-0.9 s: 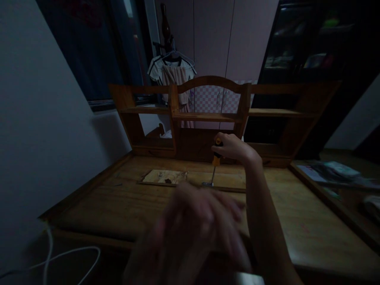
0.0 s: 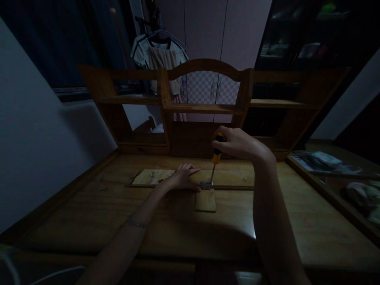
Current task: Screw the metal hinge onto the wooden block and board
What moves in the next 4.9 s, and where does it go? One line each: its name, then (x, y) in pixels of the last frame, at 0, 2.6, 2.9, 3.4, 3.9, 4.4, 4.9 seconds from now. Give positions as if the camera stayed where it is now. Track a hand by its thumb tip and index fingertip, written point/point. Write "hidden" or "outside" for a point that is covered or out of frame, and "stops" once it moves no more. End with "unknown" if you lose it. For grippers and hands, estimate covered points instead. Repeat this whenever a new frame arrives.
left hand: (200, 192)/(201, 170) (199, 185)/(214, 179) (204, 173)/(202, 165) (202, 192)/(203, 171) stops

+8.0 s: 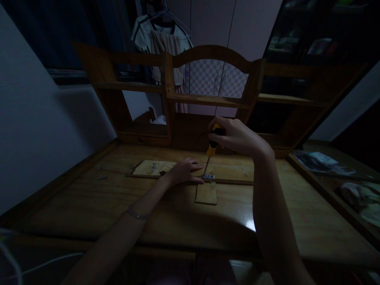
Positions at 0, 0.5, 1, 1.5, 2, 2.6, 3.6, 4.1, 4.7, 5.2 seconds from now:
yellow and black screwdriver: (211, 150) (210, 151) (209, 150) (209, 149) (209, 148) (209, 149) (211, 146) (219, 148) (217, 148) (215, 149)
right hand: (212, 136)/(210, 132) (207, 135)/(208, 131) (205, 131)/(208, 130) (206, 132)/(211, 130) (207, 131)/(207, 125) (206, 132)/(207, 125) (212, 130)/(208, 121) (217, 132)/(217, 128) (215, 133)/(216, 129) (211, 134)/(212, 128)

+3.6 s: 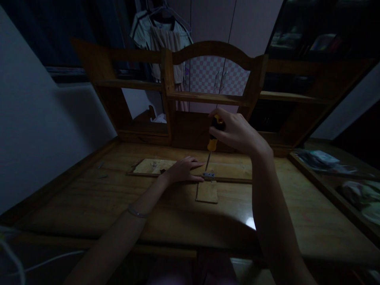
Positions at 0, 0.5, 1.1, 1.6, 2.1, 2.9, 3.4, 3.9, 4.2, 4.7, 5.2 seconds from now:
yellow and black screwdriver: (212, 145) (219, 146) (218, 147) (216, 148) (216, 148) (215, 148) (217, 147) (217, 147) (217, 147) (217, 147) (222, 143)
right hand: (213, 129)/(209, 119) (218, 131)/(218, 126) (216, 131)/(217, 127) (212, 132)/(212, 126) (211, 131)/(214, 126) (211, 130)/(214, 127) (211, 130)/(211, 127) (213, 130)/(213, 125) (214, 132)/(214, 124) (215, 132)/(213, 121) (222, 125)/(217, 115)

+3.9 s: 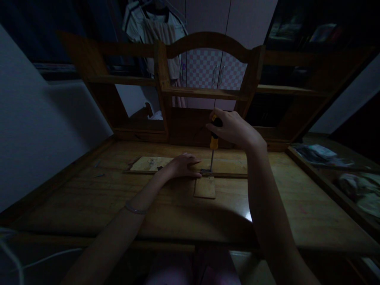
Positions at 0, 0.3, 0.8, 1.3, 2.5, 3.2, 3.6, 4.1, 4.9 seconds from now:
yellow and black screwdriver: (214, 142) (214, 143) (214, 143) (219, 138) (222, 139) (218, 142) (218, 143) (217, 143) (286, 211)
right hand: (209, 125)/(210, 121) (210, 128)/(211, 119) (211, 127)/(209, 116) (217, 120)/(212, 109) (221, 120)/(217, 113) (214, 127)/(214, 120) (213, 126)/(214, 119) (213, 130)/(212, 121) (313, 223)/(315, 217)

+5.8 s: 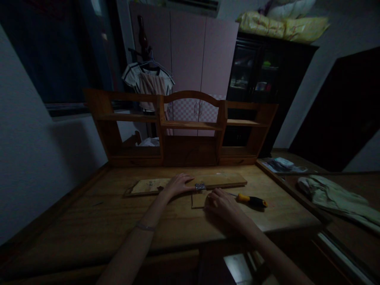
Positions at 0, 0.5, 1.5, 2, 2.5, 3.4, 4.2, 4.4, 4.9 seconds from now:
left hand: (196, 188)/(194, 178) (196, 188)/(194, 178) (196, 188)/(195, 178) (196, 188)/(195, 178) (196, 188)/(195, 178) (193, 190)/(194, 177) (192, 196)/(195, 177) stops
right hand: (207, 207)/(210, 201) (212, 201)/(206, 200) (219, 206)/(215, 201) (210, 204)/(213, 196) (214, 197)/(219, 196) (207, 200)/(211, 190) (208, 199)/(211, 193) (207, 200)/(210, 193) (205, 202)/(208, 195)

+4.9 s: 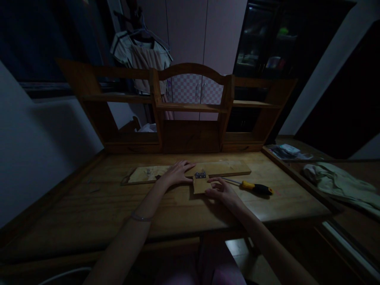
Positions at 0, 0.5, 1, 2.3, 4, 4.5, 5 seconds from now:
small metal screw: (94, 191) (94, 191) (94, 191) (94, 191) hidden (199, 171) (197, 172)
left hand: (193, 182)/(196, 164) (194, 182)/(196, 165) (194, 181)/(196, 164) (194, 181)/(196, 165) (119, 178)/(116, 176) (200, 170)/(200, 168) (198, 174)/(199, 172)

